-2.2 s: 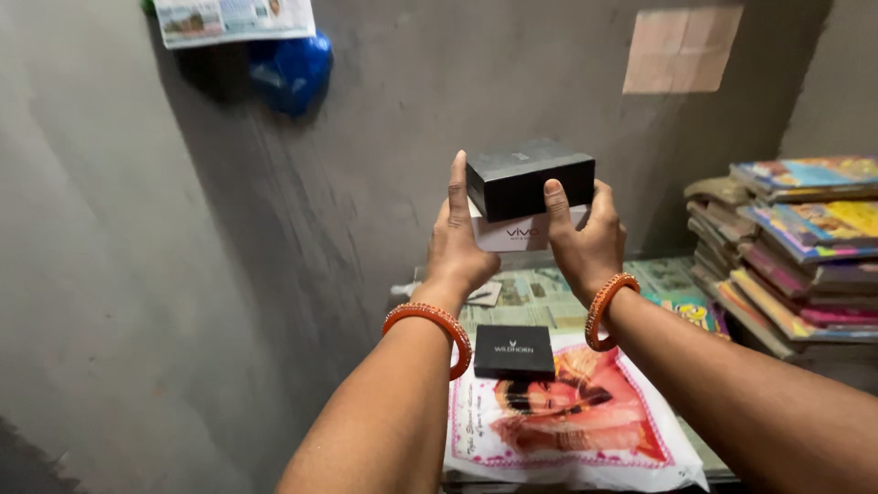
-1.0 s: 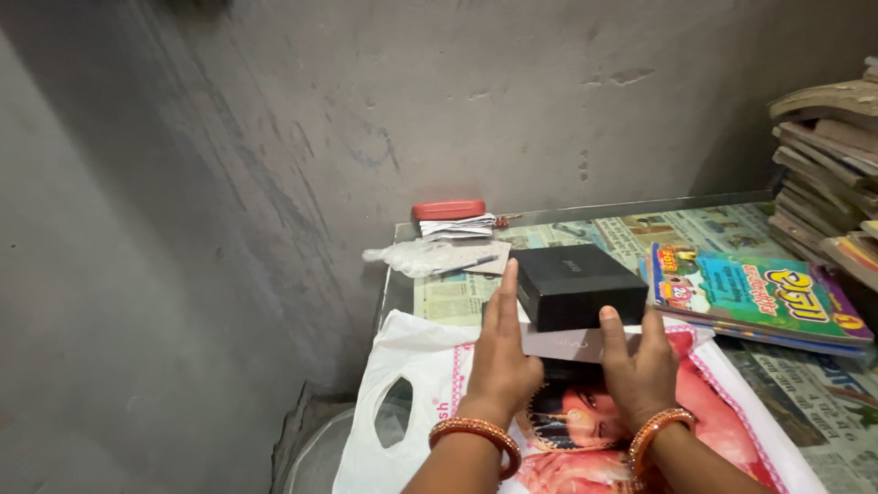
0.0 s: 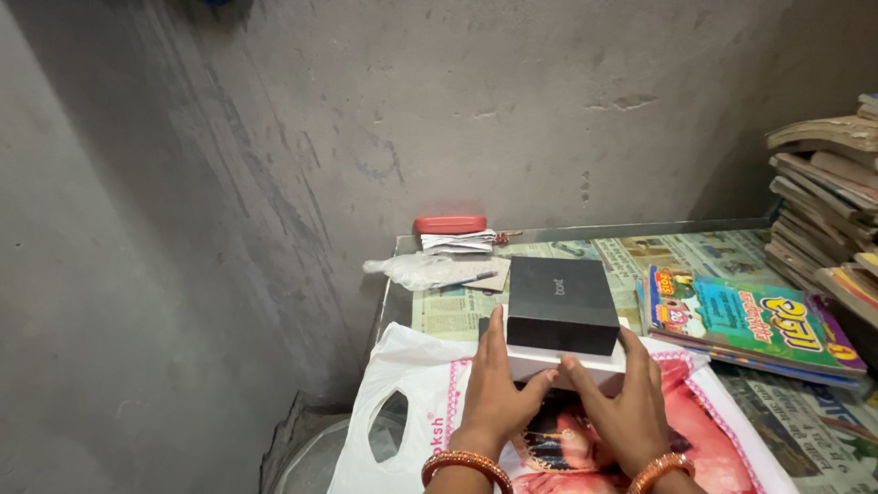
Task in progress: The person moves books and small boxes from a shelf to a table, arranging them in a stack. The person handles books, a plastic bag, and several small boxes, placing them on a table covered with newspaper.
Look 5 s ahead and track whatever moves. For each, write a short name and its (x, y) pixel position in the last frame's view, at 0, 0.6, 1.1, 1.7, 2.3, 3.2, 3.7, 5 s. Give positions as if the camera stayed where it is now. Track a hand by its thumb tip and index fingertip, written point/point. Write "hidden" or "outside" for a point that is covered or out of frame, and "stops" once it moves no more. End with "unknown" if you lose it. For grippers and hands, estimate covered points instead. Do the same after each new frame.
black boAt box: (561, 303) (574, 316) (574, 316) (574, 316) (574, 316) hidden hidden hidden
white Vivo box: (560, 366) (601, 413) (601, 413) (601, 413) (601, 413) hidden hidden hidden
left hand: (552, 377)/(495, 308) (544, 394)/(477, 313) (590, 448)/(532, 332) outside/(804, 292) unknown
right hand: (570, 365)/(626, 330) (601, 401)/(631, 330) (686, 431)/(705, 350) outside unknown

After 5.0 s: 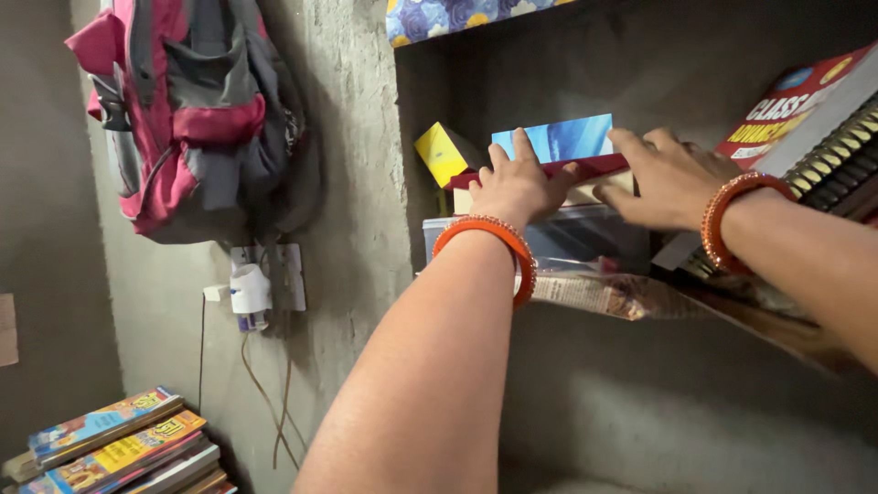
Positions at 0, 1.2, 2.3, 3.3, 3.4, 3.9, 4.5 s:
blue patterned box: (556, 140) (552, 142) (542, 136) (552, 108) (549, 101) (361, 113) (21, 190)
left hand: (579, 170)/(513, 127) (571, 152)/(487, 118) (517, 173)/(522, 81) (505, 130)/(515, 95) (501, 122)/(512, 85) (316, 163)/(333, 83) (1, 230)/(18, 127)
right hand: (602, 196)/(617, 133) (581, 148)/(610, 89) (566, 183)/(561, 92) (591, 138)/(573, 70) (588, 144)/(573, 66) (439, 163)/(401, 59) (186, 243)/(107, 134)

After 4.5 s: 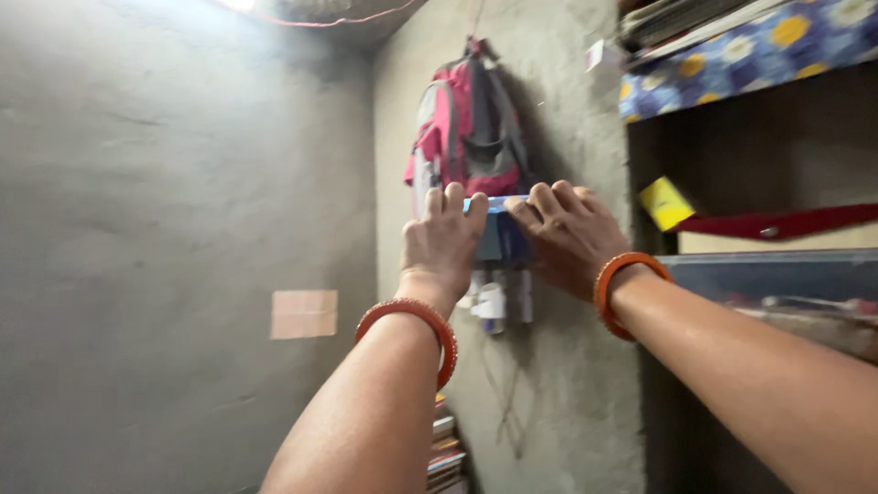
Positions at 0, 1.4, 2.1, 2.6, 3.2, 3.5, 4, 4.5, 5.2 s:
blue patterned box: (497, 229) (212, 334) (175, 417) (159, 466) (154, 482) outside outside outside outside
left hand: (456, 248)/(476, 201) (160, 373)/(184, 319) (131, 459)/(153, 412) outside/(137, 458) outside/(130, 478) outside outside outside outside
right hand: (535, 258)/(513, 203) (243, 343)/(226, 317) (204, 420)/(189, 400) (184, 476)/(166, 448) outside/(164, 464) outside/(162, 484) outside outside/(196, 488) outside

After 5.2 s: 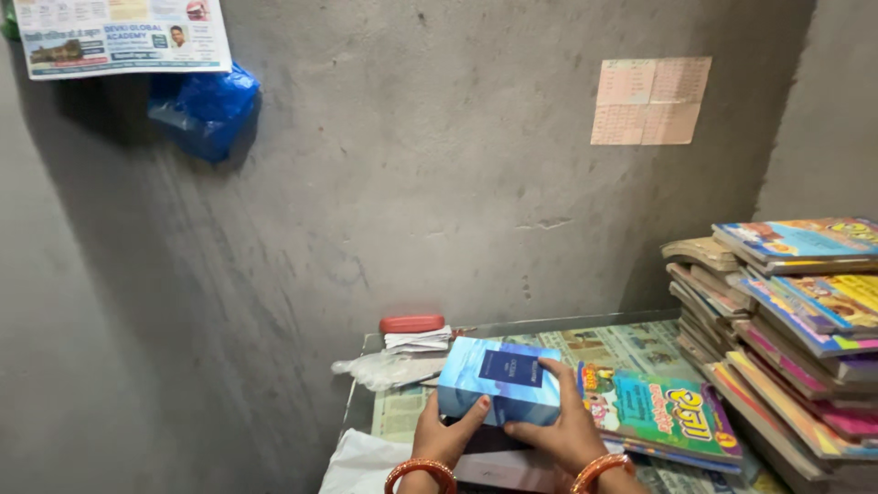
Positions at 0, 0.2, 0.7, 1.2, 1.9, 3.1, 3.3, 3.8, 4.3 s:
blue patterned box: (501, 381) (501, 381) (493, 395) (532, 451) stops
left hand: (487, 399)/(465, 387) (489, 408)/(461, 392) (485, 383)/(406, 354) (550, 374)/(489, 321) outside unknown
right hand: (508, 429)/(538, 359) (511, 430)/(540, 362) (543, 468)/(548, 373) (626, 410)/(620, 352) outside unknown

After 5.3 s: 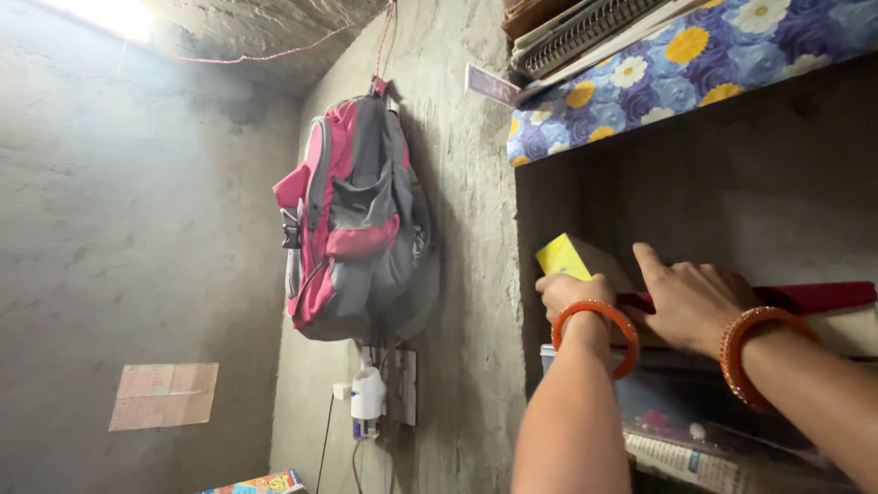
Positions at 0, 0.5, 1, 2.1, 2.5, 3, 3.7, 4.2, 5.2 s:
long white box with yellow ends: (576, 262) (623, 239) (635, 254) (350, 262) (189, 259) (13, 443) outside outside outside
left hand: (602, 282)/(559, 288) (623, 289)/(595, 238) (611, 288)/(593, 206) (223, 256)/(273, 307) (14, 248)/(100, 318) outside outside outside outside
right hand: (627, 314)/(645, 239) (652, 290)/(668, 179) (654, 290)/(636, 209) (355, 214)/(399, 246) (120, 228)/(206, 266) outside outside outside outside

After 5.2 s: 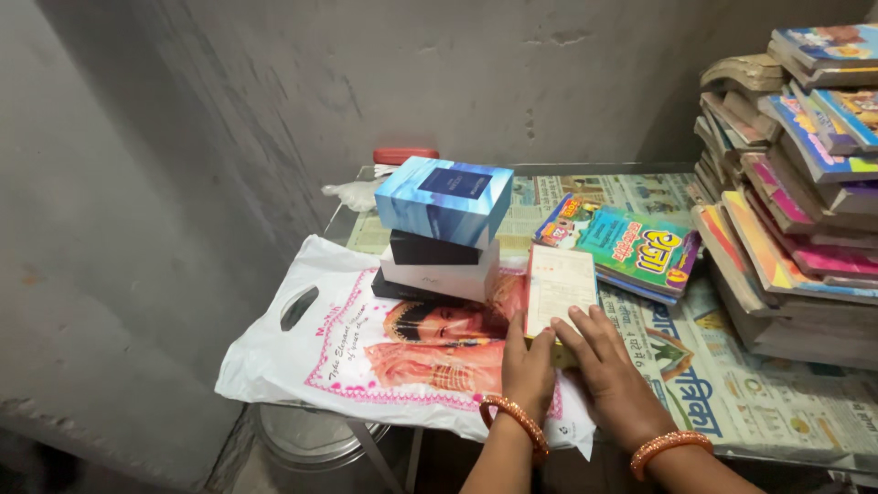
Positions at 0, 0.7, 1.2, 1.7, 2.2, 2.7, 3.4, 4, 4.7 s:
long white box with yellow ends: (561, 294) (556, 267) (553, 266) (572, 264) (572, 264) (572, 264) hidden hidden hidden
left hand: (547, 331)/(534, 305) (543, 298)/(517, 281) (537, 302)/(516, 283) (566, 313)/(548, 266) (694, 328)/(694, 237) unknown
right hand: (572, 372)/(556, 324) (577, 341)/(555, 294) (572, 337)/(553, 295) (593, 341)/(579, 288) (736, 359)/(724, 252) unknown

